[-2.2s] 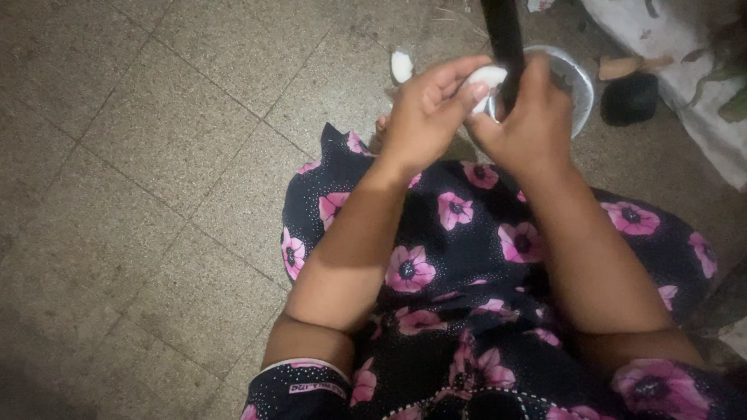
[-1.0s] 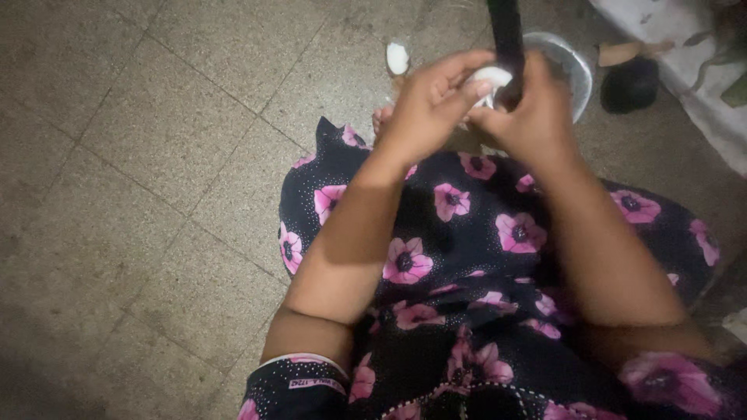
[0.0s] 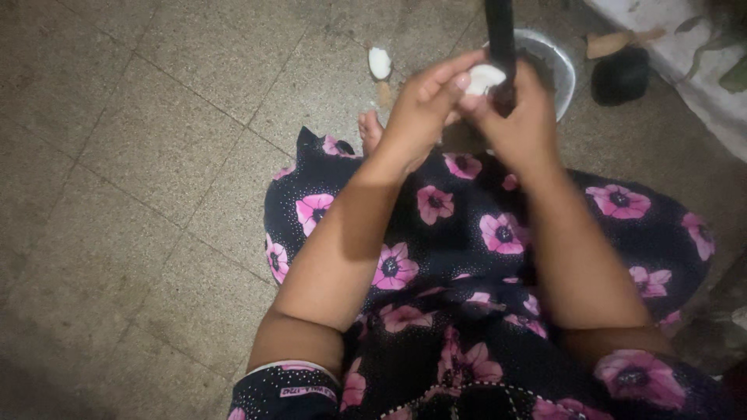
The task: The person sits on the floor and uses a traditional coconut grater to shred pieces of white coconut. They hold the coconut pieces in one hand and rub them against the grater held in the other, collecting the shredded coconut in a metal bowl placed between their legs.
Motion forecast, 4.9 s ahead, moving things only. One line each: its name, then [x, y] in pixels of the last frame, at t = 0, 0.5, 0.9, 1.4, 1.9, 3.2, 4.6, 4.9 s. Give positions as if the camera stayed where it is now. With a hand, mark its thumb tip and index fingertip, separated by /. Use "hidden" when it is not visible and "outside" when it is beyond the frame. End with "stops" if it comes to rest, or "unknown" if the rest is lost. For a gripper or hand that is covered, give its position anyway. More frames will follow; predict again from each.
long dark knife: [501, 41] [606, 43] [538, 36] [549, 48] [509, 54] [513, 53] [524, 51] [490, 53]
small white coconut piece: [484, 79] [569, 60] [525, 90] [511, 87] [498, 95] stops
brown coconut shell fragment: hidden [446, 74] outside outside hidden hidden hidden hidden
left hand: [467, 78]/[484, 55] [429, 71]/[438, 53] [497, 66]/[499, 24] [500, 89]/[504, 69] [494, 90]/[499, 79] stops
right hand: [468, 94]/[490, 62] [554, 75]/[574, 57] [523, 94]/[551, 85] [514, 106]/[529, 92] [501, 107]/[495, 104] [498, 103]/[496, 104] [500, 105]/[502, 89] [492, 107]/[484, 120]

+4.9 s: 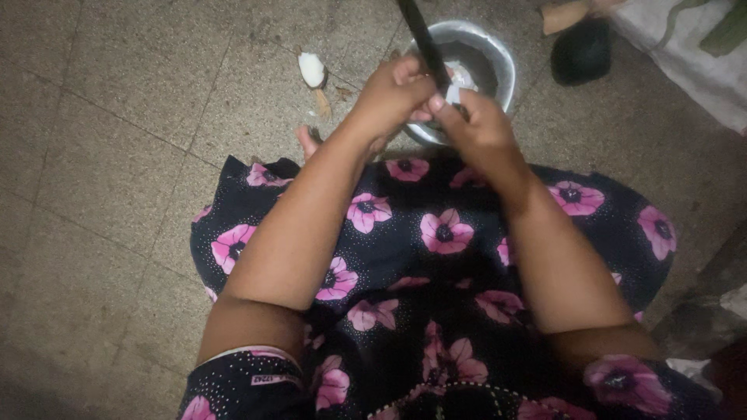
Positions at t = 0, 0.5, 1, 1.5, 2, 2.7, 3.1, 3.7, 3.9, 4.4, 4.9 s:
long dark knife: [427, 49] [436, 46] [448, 47] [442, 48] [458, 49] [419, 52] [445, 50] [476, 55] [475, 56] [443, 50] [460, 47]
small white coconut piece: [451, 93] [447, 93] [450, 92] [453, 92] [452, 94] [450, 98] [428, 70] [456, 82] [456, 87] stops
left hand: [436, 83]/[444, 77] [437, 84]/[443, 84] [439, 82]/[451, 78] [440, 84]/[445, 85] [440, 77]/[448, 80] [428, 79]/[437, 70] [428, 74]/[430, 60] [439, 81]/[449, 67] [444, 84]/[454, 78] [443, 82]/[448, 84] [440, 82]/[449, 75]
right hand: [435, 105]/[433, 117] [433, 102]/[430, 105] [435, 104]/[436, 90] [436, 106]/[431, 106] [432, 107]/[446, 77] [431, 103]/[443, 108] [463, 87]/[487, 95] [442, 106]/[462, 59] [441, 103]/[457, 61] [443, 98]/[447, 94] [444, 96]/[443, 88]

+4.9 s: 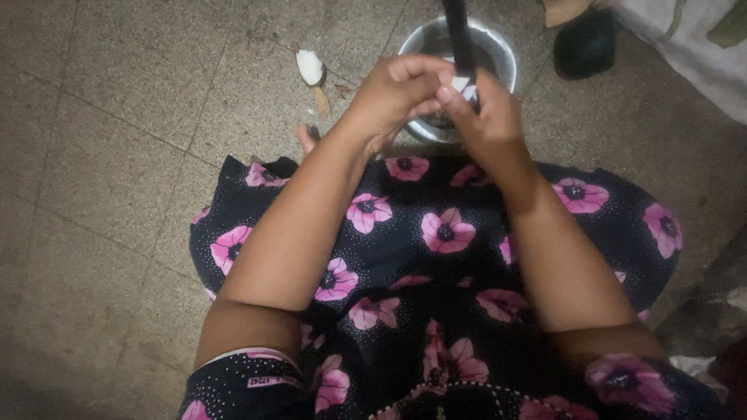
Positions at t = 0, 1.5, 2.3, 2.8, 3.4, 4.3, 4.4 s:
long dark knife: [460, 42] [452, 46] [472, 53] [437, 51] [453, 42] [423, 50] [428, 47]
small white coconut piece: [460, 84] [422, 64] [455, 86] [457, 93] [452, 84] [432, 83] [431, 77]
left hand: [440, 78]/[450, 71] [411, 66]/[426, 48] [442, 83]/[453, 76] [444, 86]/[449, 77] [441, 76]/[448, 71] [425, 72]/[428, 62] [423, 75]/[426, 62]
right hand: [444, 92]/[443, 84] [459, 89]/[475, 78] [436, 106]/[460, 73] [439, 101]/[448, 93] [438, 99]/[446, 80] [460, 80]/[467, 98] [457, 82]/[470, 92]

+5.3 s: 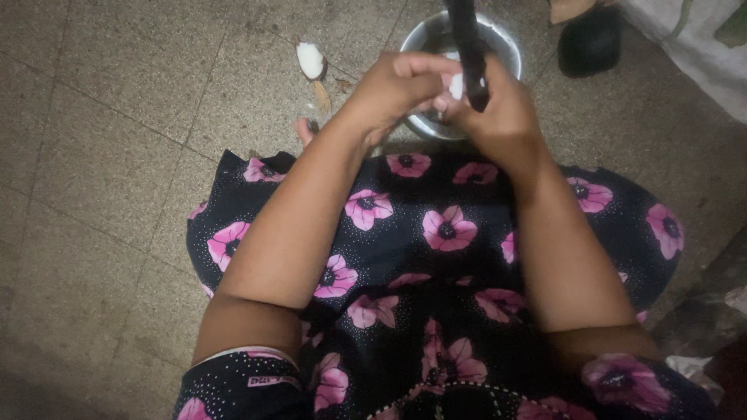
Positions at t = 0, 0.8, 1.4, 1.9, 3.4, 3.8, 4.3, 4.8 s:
long dark knife: [468, 47] [425, 48] [457, 37] [463, 38] [452, 37] [426, 47] [454, 41] [461, 40]
small white coconut piece: [456, 85] [455, 87] [458, 83] [459, 85] [459, 85] [459, 85] [435, 65] [429, 63]
left hand: [445, 82]/[461, 72] [442, 82]/[452, 74] [446, 77]/[457, 69] [448, 78]/[460, 70] [446, 80]/[455, 73] [444, 79]/[456, 72] [429, 59]/[437, 51] [428, 64]/[436, 46]
right hand: [438, 102]/[454, 68] [437, 100]/[440, 105] [439, 97]/[454, 85] [438, 97]/[461, 72] [439, 96]/[452, 76] [439, 95]/[444, 85] [466, 80]/[485, 83] [478, 82]/[491, 67]

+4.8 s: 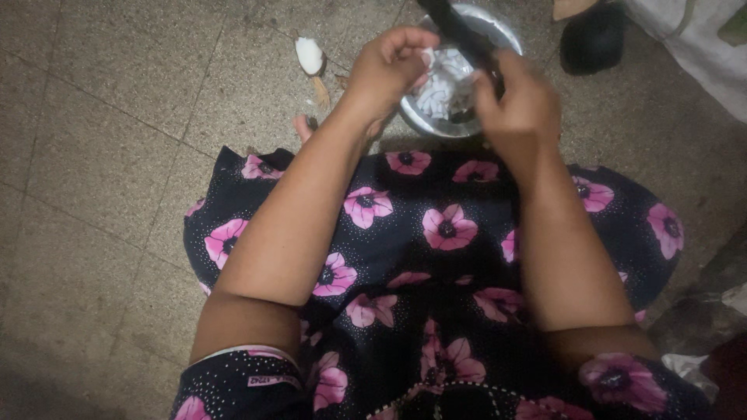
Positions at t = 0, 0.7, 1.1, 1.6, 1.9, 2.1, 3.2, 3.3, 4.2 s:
long dark knife: [460, 35] [441, 33] [455, 32] [459, 31] [443, 33] [481, 32] [472, 32] [469, 30] [437, 26]
small white coconut piece: [427, 58] [460, 73] [467, 75] [469, 74] [473, 72] [473, 68] [470, 72] [468, 70] hidden
left hand: [426, 60]/[434, 41] [451, 87]/[453, 68] [463, 73]/[462, 67] [466, 76]/[460, 71] [472, 76]/[465, 70] [463, 71]/[467, 59] [467, 70]/[465, 63] [466, 70]/[465, 64] [463, 66]/[456, 84]
right hand: [477, 77]/[490, 62] [457, 90]/[483, 63] [464, 85]/[488, 57] [459, 75]/[479, 63] [461, 77]/[476, 77] [462, 77]/[486, 61] [459, 82]/[486, 55] [458, 84]/[483, 58] [451, 84]/[470, 73]

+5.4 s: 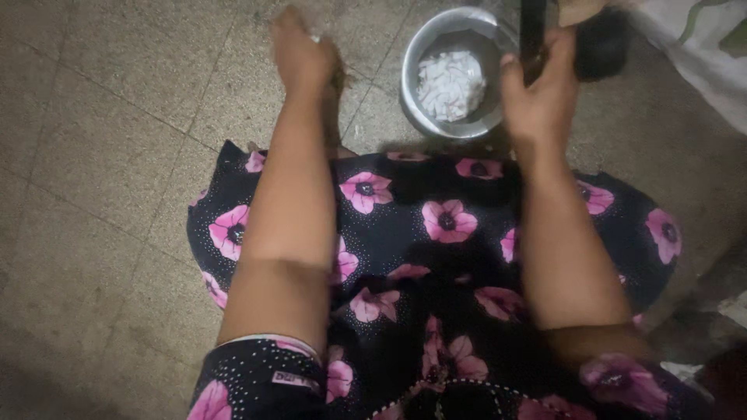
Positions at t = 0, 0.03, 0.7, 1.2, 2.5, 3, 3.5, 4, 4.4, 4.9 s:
long dark knife: [532, 33] [533, 31] [472, 24] [370, 56] [387, 61] [381, 54] [370, 59] [380, 58] [371, 62] [409, 63]
large white coconut piece: [315, 41] [311, 43] [324, 21] [322, 97] [304, 109] [315, 140] [334, 130] [338, 139] [337, 138] [322, 115]
left hand: [321, 35]/outside [320, 41]/[291, 7] [325, 26]/[309, 3] [345, 71]/[352, 61] [365, 86]/[361, 56] [330, 85]/[359, 75] [349, 94]/[363, 72] [351, 103]/[373, 97] [352, 98]/[367, 89] [342, 77]/[375, 63]
right hand: [510, 58]/[537, 41] [509, 57]/[535, 41] [462, 78]/[479, 68] [362, 127]/[396, 99] [362, 99]/[373, 78] [365, 136]/[403, 89] [363, 134]/[405, 95] [370, 147]/[408, 93] [373, 142]/[414, 95] [420, 105]/[421, 101]

